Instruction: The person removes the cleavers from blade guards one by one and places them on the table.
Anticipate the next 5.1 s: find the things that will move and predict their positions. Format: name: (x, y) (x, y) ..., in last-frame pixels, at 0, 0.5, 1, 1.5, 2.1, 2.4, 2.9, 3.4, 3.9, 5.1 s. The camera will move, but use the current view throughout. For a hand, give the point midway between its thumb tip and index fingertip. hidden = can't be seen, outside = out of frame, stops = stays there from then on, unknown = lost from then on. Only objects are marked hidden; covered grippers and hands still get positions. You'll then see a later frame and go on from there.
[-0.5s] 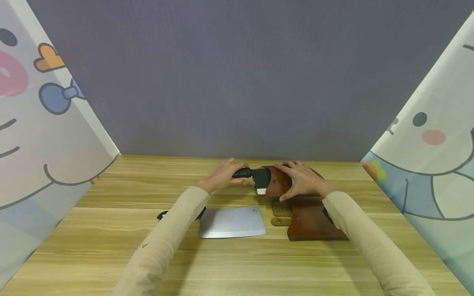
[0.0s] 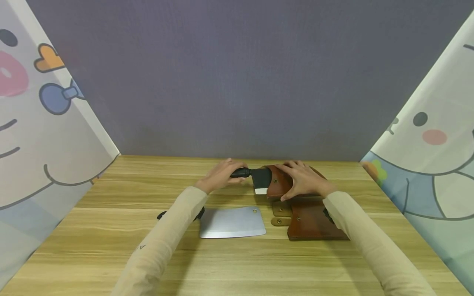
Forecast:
black-bladed cleaver: (261, 178) (260, 178) (259, 178) (259, 179) (256, 180) (256, 180) (254, 181) (252, 180) (249, 181) (243, 180)
brown leather blade guard: (292, 182) (292, 182) (292, 182) (293, 182) (294, 182) (295, 182) (297, 182) (298, 182) hidden (302, 182)
left hand: (245, 176) (245, 176) (243, 176) (241, 176) (237, 177) (236, 177) (232, 177) (230, 177) (227, 178) (220, 177)

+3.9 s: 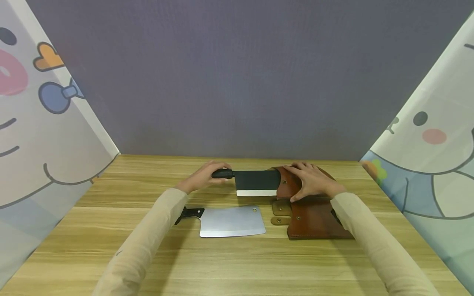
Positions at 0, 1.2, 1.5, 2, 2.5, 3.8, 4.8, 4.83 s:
black-bladed cleaver: (250, 181) (243, 180) (242, 180) (241, 179) (240, 179) (236, 178) (228, 180) (228, 180)
left hand: (227, 177) (220, 177) (219, 176) (218, 176) (216, 176) (212, 175) (204, 177) (203, 177)

